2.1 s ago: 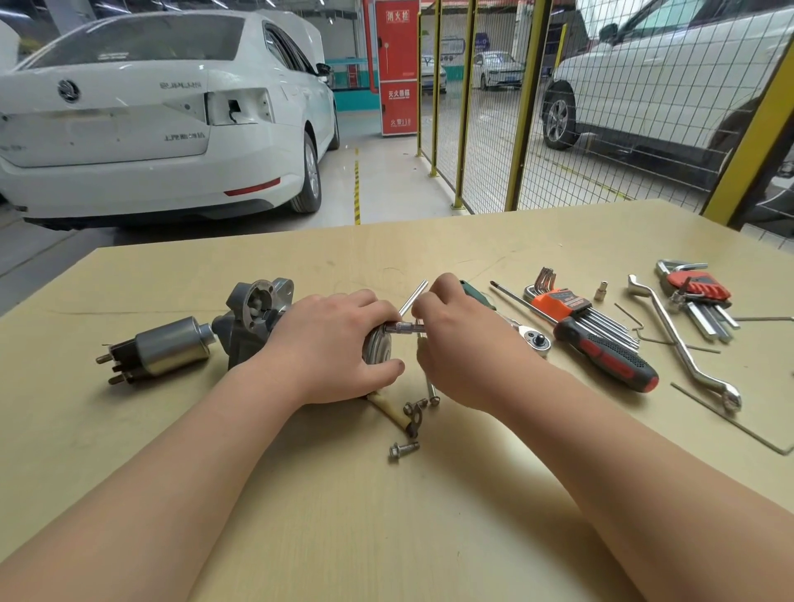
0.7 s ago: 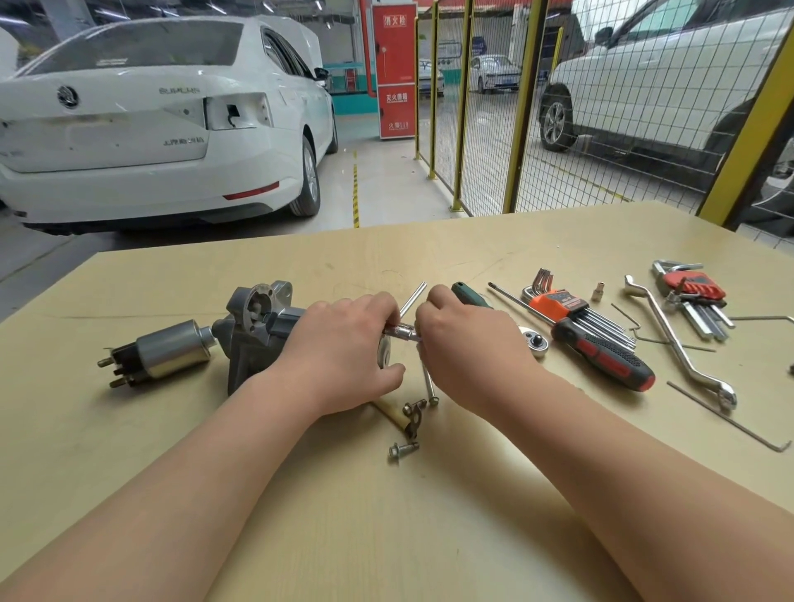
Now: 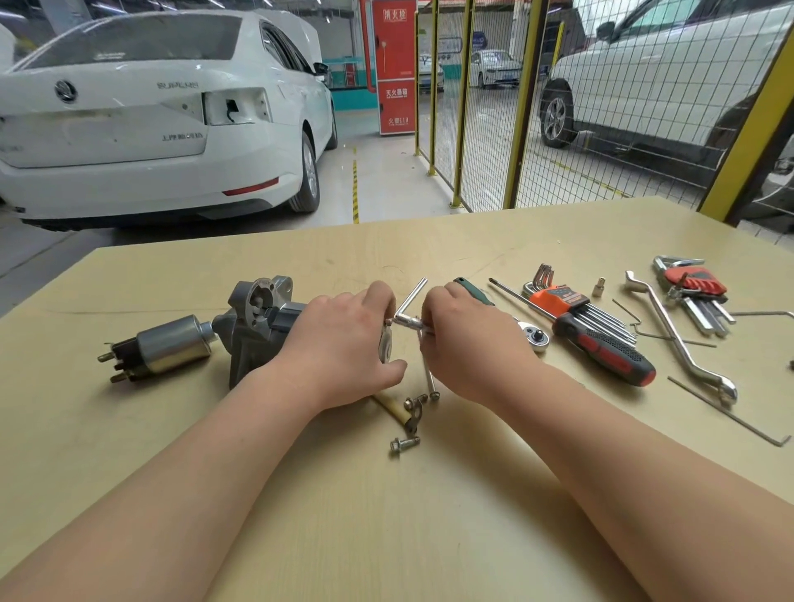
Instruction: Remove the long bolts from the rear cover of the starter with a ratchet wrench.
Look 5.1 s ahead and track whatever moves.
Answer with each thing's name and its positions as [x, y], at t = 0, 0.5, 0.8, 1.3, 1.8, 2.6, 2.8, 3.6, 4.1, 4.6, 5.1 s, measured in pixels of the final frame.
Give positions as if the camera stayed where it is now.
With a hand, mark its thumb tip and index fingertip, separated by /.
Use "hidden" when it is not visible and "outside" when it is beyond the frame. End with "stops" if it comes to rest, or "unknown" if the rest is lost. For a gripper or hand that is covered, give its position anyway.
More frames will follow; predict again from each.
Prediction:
chrome socket extension bar: [426, 328] [437, 323] [421, 323] [422, 316] [418, 313] stops
left hand: [406, 359]/[386, 316] [406, 355]/[393, 315] [410, 355]/[395, 281] stops
right hand: [426, 325]/[430, 321] [410, 315]/[432, 333] [386, 313]/[421, 341] [390, 313]/[418, 335] [387, 310]/[407, 339] [385, 306]/[405, 336] [390, 314]/[408, 335] [387, 318]/[397, 332] [387, 311]/[404, 332] stops

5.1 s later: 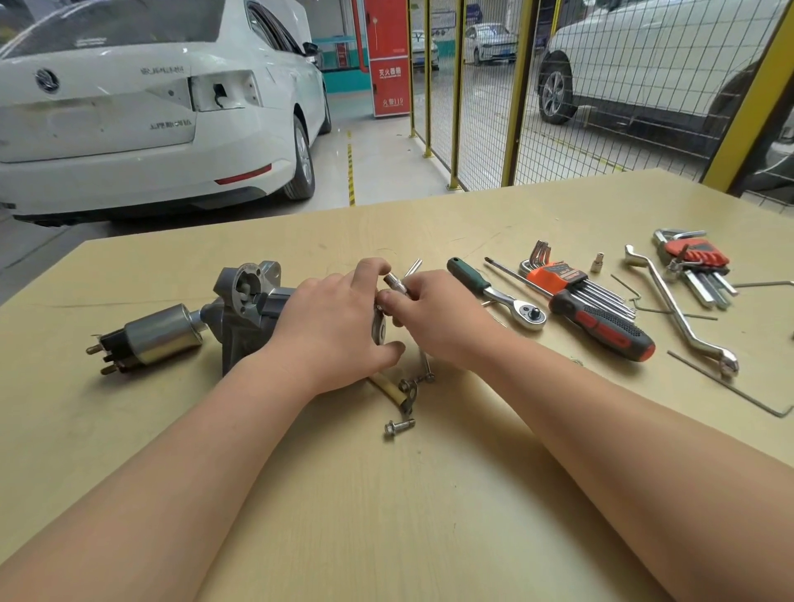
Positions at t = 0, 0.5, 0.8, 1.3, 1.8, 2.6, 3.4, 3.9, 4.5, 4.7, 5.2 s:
gray cast starter drive housing: [244, 312] [245, 311] [246, 310] [239, 301] [252, 285] [237, 299] stops
black cylindrical motor body with silver cover: [347, 323] [348, 321] [349, 321] [350, 325] [353, 306] [345, 310] stops
chrome socket extension bar: [408, 293] [410, 292] [429, 288] [479, 314] [437, 339] [424, 338] [430, 334] [430, 298] [415, 315] [420, 320] [410, 330]
left hand: [405, 332]/[387, 259] [405, 333]/[389, 262] [408, 334]/[390, 259] [394, 360]/[399, 289] [393, 330]/[375, 264] [389, 307]/[376, 280] [389, 303]/[375, 277] [389, 297]/[374, 273] [382, 295]/[374, 272] stops
right hand: [378, 292]/[397, 319] [380, 294]/[394, 318] [411, 302]/[420, 301] [444, 308]/[440, 317] [431, 319]/[430, 329] [425, 329]/[423, 344] [424, 329]/[421, 331] [390, 313]/[406, 313] [372, 330]/[406, 327] [381, 328]/[409, 328] [384, 330]/[400, 336]

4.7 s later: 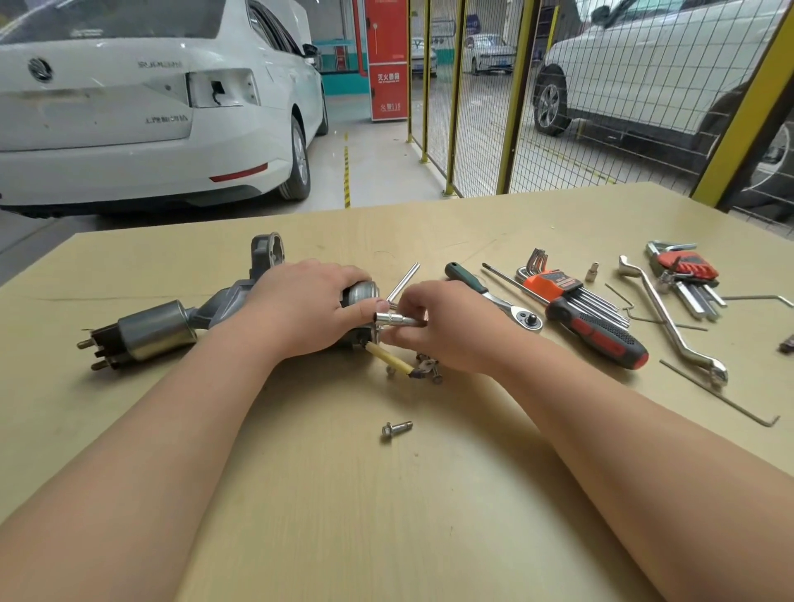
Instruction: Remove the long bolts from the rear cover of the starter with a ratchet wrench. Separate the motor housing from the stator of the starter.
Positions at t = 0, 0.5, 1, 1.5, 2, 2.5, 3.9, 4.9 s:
gray cast starter drive housing: [236, 295] [236, 296] [236, 296] [235, 295] [235, 296] [236, 296] [215, 318] [223, 315]
black cylindrical motor body with silver cover: [345, 308] [345, 308] [346, 308] [346, 308] [346, 309] [347, 309] [347, 340] [362, 323]
left hand: [386, 297]/[373, 275] [382, 299]/[373, 274] [379, 299]/[374, 279] [389, 300]/[374, 275] [388, 300]/[374, 277] [387, 299]/[373, 277] [362, 384]/[351, 304] [386, 384]/[361, 296]
right hand: [380, 330]/[408, 330] [382, 332]/[399, 338] [378, 323]/[395, 346] [378, 306]/[409, 338] [385, 318]/[409, 334] [387, 324]/[412, 333] [341, 382]/[349, 300] [337, 356]/[358, 285]

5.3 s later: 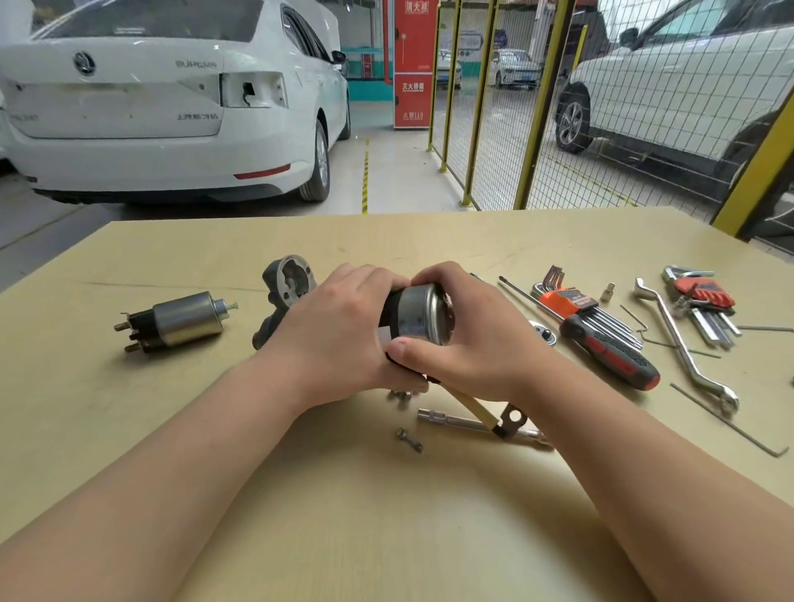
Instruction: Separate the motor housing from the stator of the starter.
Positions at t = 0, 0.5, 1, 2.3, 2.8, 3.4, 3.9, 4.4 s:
gray cast starter drive housing: [283, 298] [288, 288] [295, 281] [353, 324] stops
black cylindrical motor body with silver cover: [407, 317] [407, 316] [493, 337] [489, 356] [446, 379] [442, 388] [466, 456] [425, 549]
left hand: [429, 378]/[409, 291] [427, 374]/[411, 288] [431, 363]/[413, 254] [498, 431]/[500, 367] [474, 433]/[436, 364] [479, 445]/[463, 361] [516, 558]/[468, 445] [464, 567]/[494, 483]
right hand: [390, 343]/[408, 288] [395, 336]/[407, 280] [505, 281]/[499, 323] [481, 371]/[462, 307] [437, 369]/[419, 305] [415, 369]/[404, 335] [456, 439]/[423, 396] [402, 427]/[360, 412]

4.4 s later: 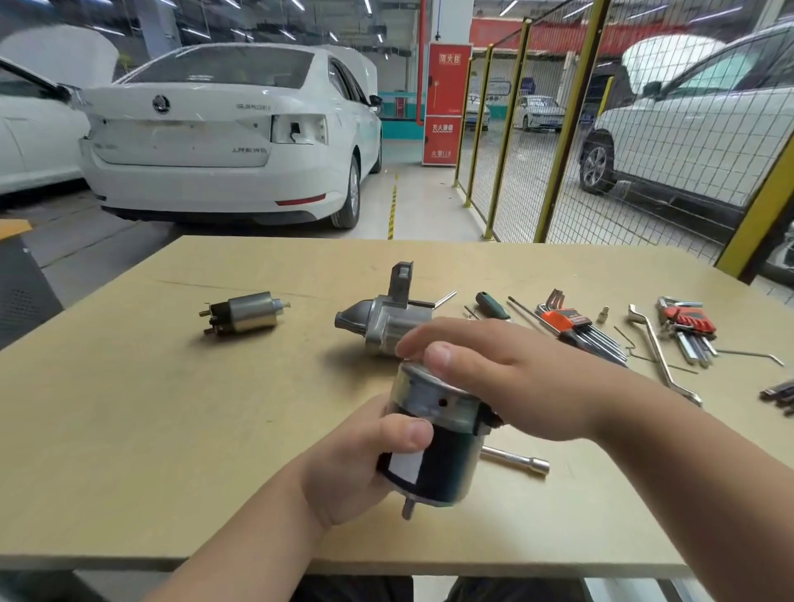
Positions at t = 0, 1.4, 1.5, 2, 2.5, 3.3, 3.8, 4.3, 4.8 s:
black cylindrical motor body with silver cover: [434, 437] [405, 413] [401, 409] [379, 421] [378, 410] [376, 406] [391, 415] [388, 418] [383, 424]
left hand: [457, 435]/[484, 417] [427, 433]/[435, 418] [420, 467]/[423, 444] [391, 472]/[390, 457] [417, 457]/[415, 426] [434, 453]/[367, 366] [440, 471]/[391, 368] [439, 470]/[383, 365] [433, 474]/[381, 370]
right hand: [424, 351]/[396, 358] [380, 364]/[383, 360] [370, 376]/[382, 370] [349, 416]/[355, 391] [344, 380]/[353, 381] [400, 382]/[363, 347] [445, 374]/[395, 328] [429, 373]/[389, 333] [419, 378]/[375, 343]

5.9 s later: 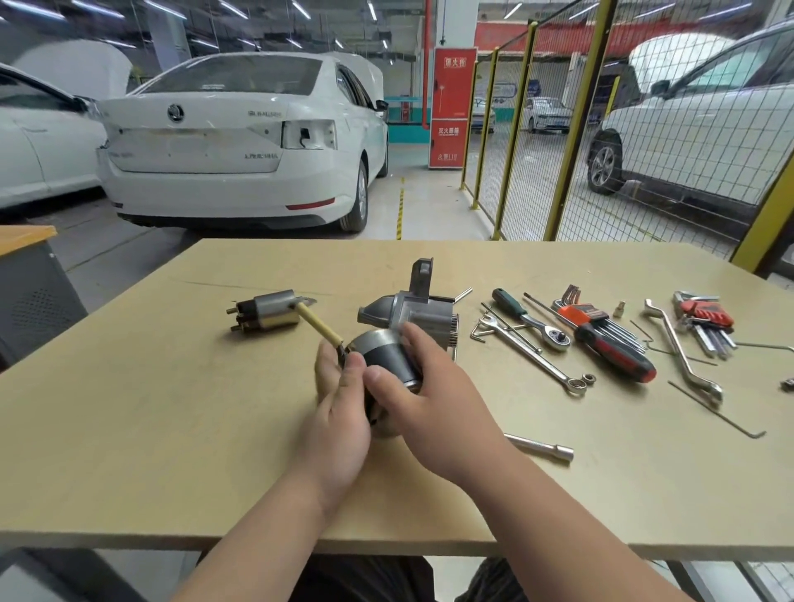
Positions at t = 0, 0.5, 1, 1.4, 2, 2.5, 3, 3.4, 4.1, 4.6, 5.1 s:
black cylindrical motor body with silver cover: [383, 370] [383, 395] [368, 386] [367, 380] [379, 339] [429, 333] [408, 346] [410, 344] [403, 360] [416, 356] [397, 347]
left hand: [356, 341]/[357, 338] [370, 335]/[308, 302] [369, 375]/[361, 351] [384, 420]/[375, 352] [403, 388]/[387, 297] [450, 372]/[434, 302] [429, 389]/[411, 309] [438, 394]/[411, 316] [413, 386]/[416, 322] [422, 342]/[448, 367] [393, 320]/[442, 337]
right hand: [362, 368]/[395, 311] [381, 350]/[398, 314] [397, 393]/[380, 341] [370, 429]/[354, 325] [370, 374]/[371, 291] [407, 324]/[405, 297] [392, 349]/[397, 316] [398, 357]/[388, 308] [420, 316]/[417, 314] [446, 289]/[443, 304] [474, 276]/[456, 272]

